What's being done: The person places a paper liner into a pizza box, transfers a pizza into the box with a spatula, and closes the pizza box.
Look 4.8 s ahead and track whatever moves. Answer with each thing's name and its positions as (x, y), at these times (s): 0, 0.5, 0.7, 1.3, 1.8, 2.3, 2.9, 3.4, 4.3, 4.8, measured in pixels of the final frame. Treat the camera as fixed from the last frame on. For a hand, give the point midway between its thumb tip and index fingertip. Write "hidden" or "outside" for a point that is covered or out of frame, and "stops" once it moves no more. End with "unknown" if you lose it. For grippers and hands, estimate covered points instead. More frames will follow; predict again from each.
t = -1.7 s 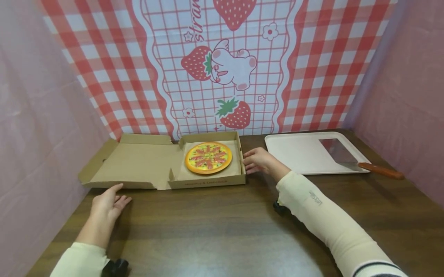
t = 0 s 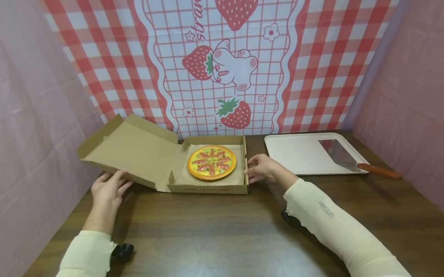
cardboard pizza box: (176, 163) (178, 164) (178, 164) (180, 164) (184, 164) (187, 165) (188, 164) (188, 163) (194, 164) (197, 164)
left hand: (124, 170) (128, 165) (130, 164) (136, 160) (143, 155) (147, 152) (148, 152) (148, 152) (154, 148) (157, 145)
right hand: (250, 168) (251, 176) (252, 178) (252, 185) (253, 191) (251, 194) (268, 161) (266, 152) (271, 164) (274, 170)

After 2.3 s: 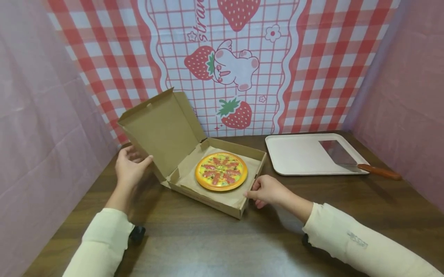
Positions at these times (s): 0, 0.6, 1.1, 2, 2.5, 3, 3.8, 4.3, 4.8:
cardboard pizza box: (188, 164) (189, 164) (189, 163) (195, 164) (198, 164) (202, 164) (203, 164) stops
left hand: (148, 151) (149, 151) (149, 151) (155, 148) (159, 145) (162, 143) (164, 140) (166, 139) (169, 137)
right hand: (253, 194) (269, 161) (267, 152) (271, 164) (275, 170) (276, 174) (277, 179) (277, 182) (276, 184)

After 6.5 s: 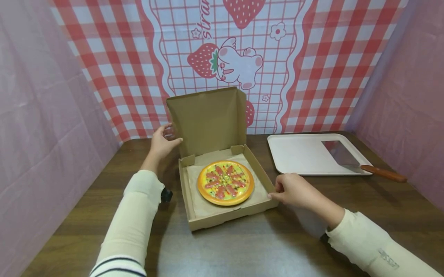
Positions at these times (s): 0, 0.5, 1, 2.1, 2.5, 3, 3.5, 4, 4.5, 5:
right hand: (277, 195) (275, 197) (273, 198) (268, 193) (263, 170) (257, 151) (259, 135) (256, 124) (257, 125) (262, 120)

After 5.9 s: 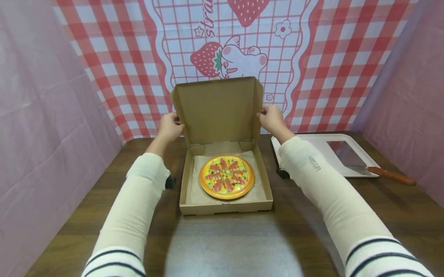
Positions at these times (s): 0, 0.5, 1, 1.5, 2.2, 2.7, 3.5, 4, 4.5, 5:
cardboard pizza box: (222, 152) (222, 152) (222, 155) (224, 160) (224, 164) (225, 163) (225, 165) stops
left hand: (186, 123) (188, 122) (190, 128) (188, 138) (190, 140) (194, 139) (193, 142) (195, 145) (193, 141) (195, 152)
right hand: (264, 116) (262, 118) (260, 123) (263, 135) (264, 137) (264, 137) (265, 140) (265, 140) (268, 137) (266, 150)

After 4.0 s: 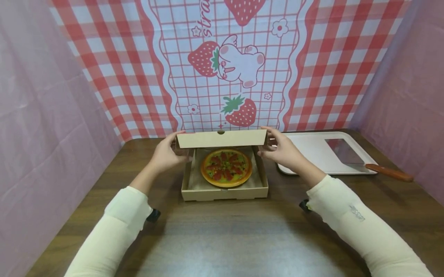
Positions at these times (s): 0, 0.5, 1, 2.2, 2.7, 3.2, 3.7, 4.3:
left hand: (193, 144) (191, 140) (193, 151) (198, 177) (198, 177) (205, 179) (206, 184) (206, 185)
right hand: (263, 139) (266, 136) (264, 148) (265, 174) (267, 170) (259, 176) (261, 181) (261, 185)

